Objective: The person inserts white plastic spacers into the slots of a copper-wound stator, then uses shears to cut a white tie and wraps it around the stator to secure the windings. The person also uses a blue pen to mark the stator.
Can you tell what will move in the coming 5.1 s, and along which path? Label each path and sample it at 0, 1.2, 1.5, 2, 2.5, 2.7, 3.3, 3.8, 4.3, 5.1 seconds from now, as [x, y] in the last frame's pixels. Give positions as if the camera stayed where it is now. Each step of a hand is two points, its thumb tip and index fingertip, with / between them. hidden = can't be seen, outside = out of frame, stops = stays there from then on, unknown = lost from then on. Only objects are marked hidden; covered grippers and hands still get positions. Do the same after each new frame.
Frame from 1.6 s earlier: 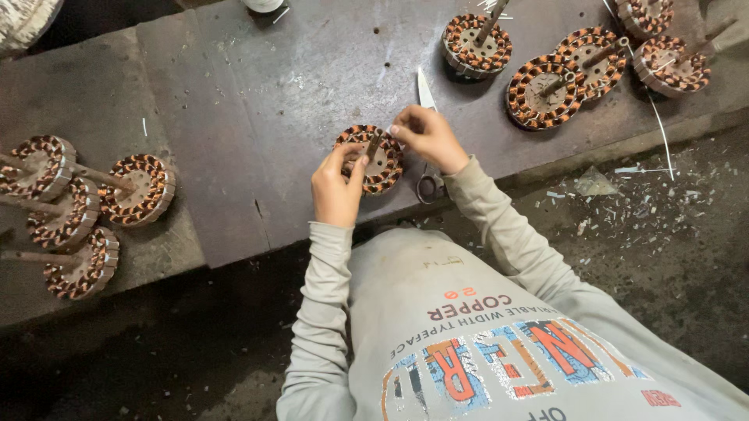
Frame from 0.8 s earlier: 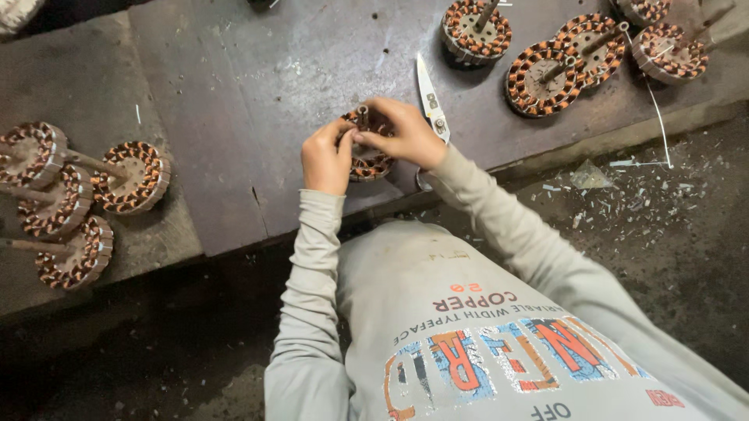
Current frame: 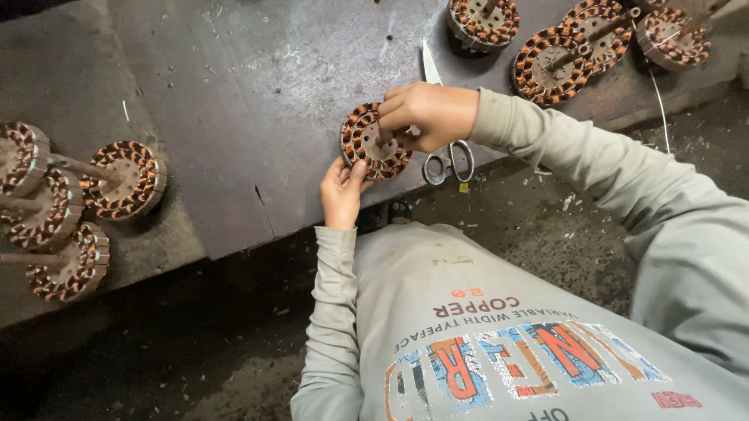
copper-wound stator with shaft: [376, 141] [371, 145] [374, 143] [378, 145] [381, 143] [381, 142] [363, 163] [360, 164] [356, 171] [358, 175]
left hand: [361, 164]/[356, 153] [380, 144]/[379, 142] [374, 134]/[372, 128] [372, 122]/[370, 115] [384, 134]/[375, 105] [389, 121]/[381, 100] [335, 134]/[329, 140] [193, 141]/[187, 148] [360, 178]/[344, 156] [390, 92]/[369, 89]
right hand: [406, 143]/[389, 143] [397, 148]/[385, 126] [396, 138]/[387, 115] [392, 138]/[385, 109] [392, 136]/[388, 94] [380, 136]/[377, 92] [360, 170]/[355, 127] [359, 173]/[350, 134] [372, 129]/[364, 119] [352, 175]/[346, 158]

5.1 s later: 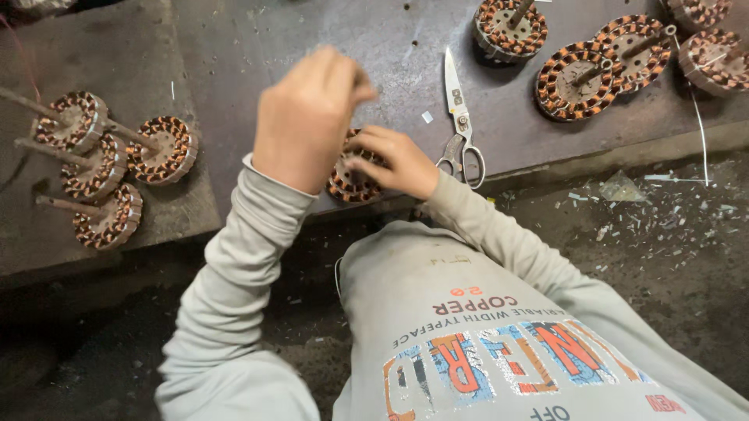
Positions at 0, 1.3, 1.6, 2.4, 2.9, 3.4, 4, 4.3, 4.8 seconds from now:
copper-wound stator with shaft: [355, 167] [359, 159] [358, 157] [326, 145] [329, 146] [327, 140] [333, 143] [307, 126] [314, 125]
left hand: [376, 87]/[355, 82] [369, 152]/[364, 138] [370, 148]/[365, 136] [341, 146]/[339, 122] [346, 148]/[345, 120] [340, 136]/[339, 115] [342, 143]/[338, 132] [341, 119]/[335, 106] [328, 131]/[316, 102]
right hand: [348, 166]/[345, 149] [381, 110]/[387, 114] [398, 149]/[401, 136] [352, 85]/[354, 94] [366, 97]/[363, 103] [363, 98]/[359, 107] [353, 98]/[355, 97] [345, 132]/[348, 106] [369, 63]/[385, 56]

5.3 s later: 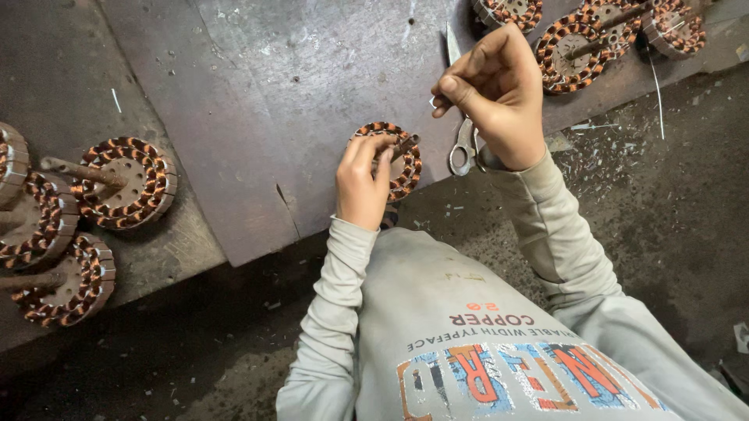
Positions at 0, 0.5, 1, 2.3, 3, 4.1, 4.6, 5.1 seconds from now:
copper-wound stator with shaft: [385, 161] [387, 173] [393, 174] [395, 176] [410, 174] [399, 171] stops
left hand: [388, 152]/[391, 138] [399, 153]/[400, 136] [399, 141]/[401, 126] [397, 145]/[395, 139] [408, 163]/[401, 155] [338, 101]/[339, 101] [399, 181]/[398, 159] [374, 122]/[371, 116]
right hand: [449, 78]/[479, 68] [427, 119]/[445, 64] [405, 166]/[415, 123] [413, 172]/[415, 120] [414, 160]/[423, 113] [398, 167]/[399, 137] [416, 166]/[419, 124] [432, 163]/[445, 113]

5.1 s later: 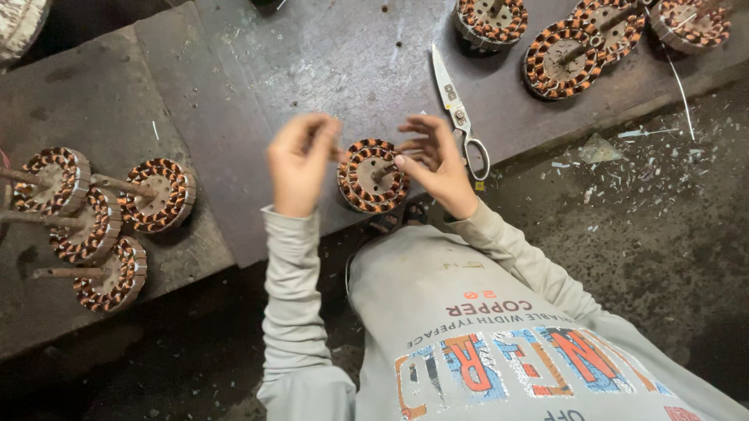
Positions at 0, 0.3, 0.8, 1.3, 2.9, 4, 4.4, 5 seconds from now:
copper-wound stator with shaft: [373, 175] [372, 174] [376, 171] [392, 147] hidden [389, 124] [384, 130] [371, 150]
large metal shears: [459, 116] [459, 116] [459, 116] [459, 116] [459, 116] [459, 116] [459, 116] [445, 138]
left hand: [332, 127]/[334, 123] [287, 151]/[269, 134] [357, 167]/[356, 162] [393, 251]/[391, 241] [420, 140]/[407, 124] [414, 145]/[413, 135] [398, 140]/[400, 133] [358, 120]/[353, 112]
right hand: [399, 162]/[410, 119] [399, 156]/[388, 147] [383, 190]/[379, 153] [385, 155]/[377, 139] unknown

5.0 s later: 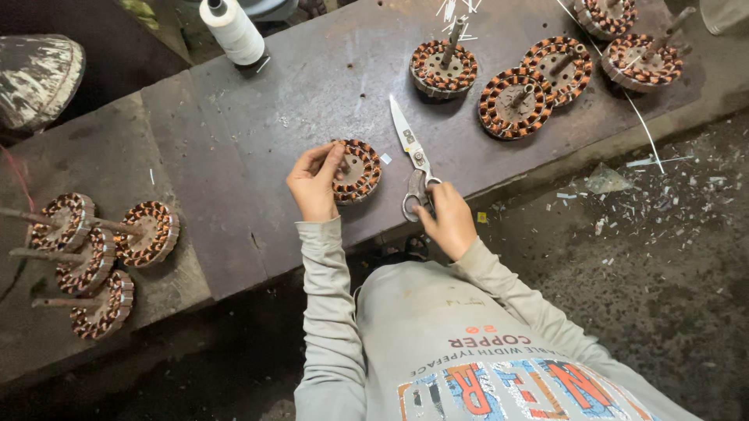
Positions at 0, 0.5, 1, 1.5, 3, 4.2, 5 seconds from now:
copper-wound stator with shaft: [349, 171] [352, 175] [357, 173] [354, 177] [336, 159] stops
large metal shears: [418, 157] [445, 198] [441, 181] [429, 154] [426, 150] [438, 133] [438, 133]
left hand: [338, 150]/[334, 145] [337, 145]/[331, 143] [342, 143]/[335, 140] [336, 146]/[330, 142] [289, 240]/[276, 231] [356, 249]/[356, 247] [363, 188]/[354, 183]
right hand: [415, 206]/[428, 190] [446, 231]/[461, 227] [452, 240]/[477, 204] [464, 203]/[471, 169] [436, 187]/[453, 174] [481, 9]/[482, 0] [470, 24]/[474, 14]

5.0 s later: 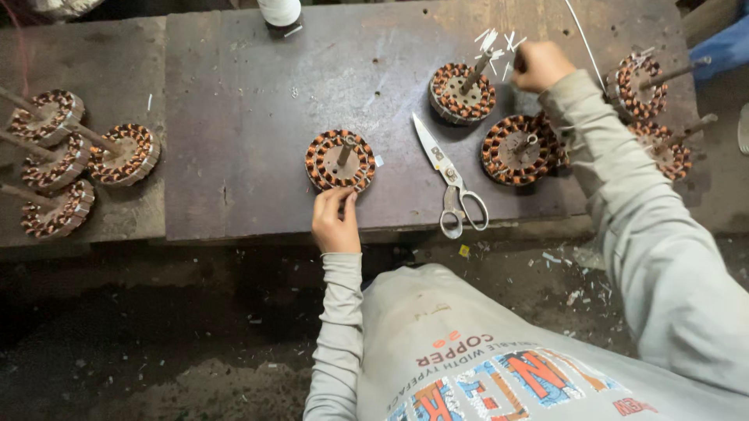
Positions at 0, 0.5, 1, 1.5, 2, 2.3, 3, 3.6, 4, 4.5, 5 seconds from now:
short white plastic sleeve: hidden hidden hidden [398, 192] [398, 187] [398, 185] [389, 188] [383, 188] [363, 196] [346, 184] [350, 173]
left hand: [353, 194]/[346, 187] [364, 188]/[359, 180] [368, 194]/[365, 188] [369, 196]/[367, 189] [373, 198]/[371, 188] [373, 198]/[371, 188] [377, 198]/[371, 186] [372, 195]/[374, 186] [359, 198]/[358, 186] [348, 188]/[343, 173] [333, 193]/[328, 183]
right hand: [514, 73]/[521, 64] [568, 184]/[582, 177] [430, 280]/[440, 269] [397, 195]/[398, 188] [398, 190]/[398, 184] [398, 188]/[398, 183] [388, 192]/[392, 188] [380, 193]/[385, 189] [382, 189]/[390, 192] [405, 179]/[408, 176] [502, 71]/[518, 80]

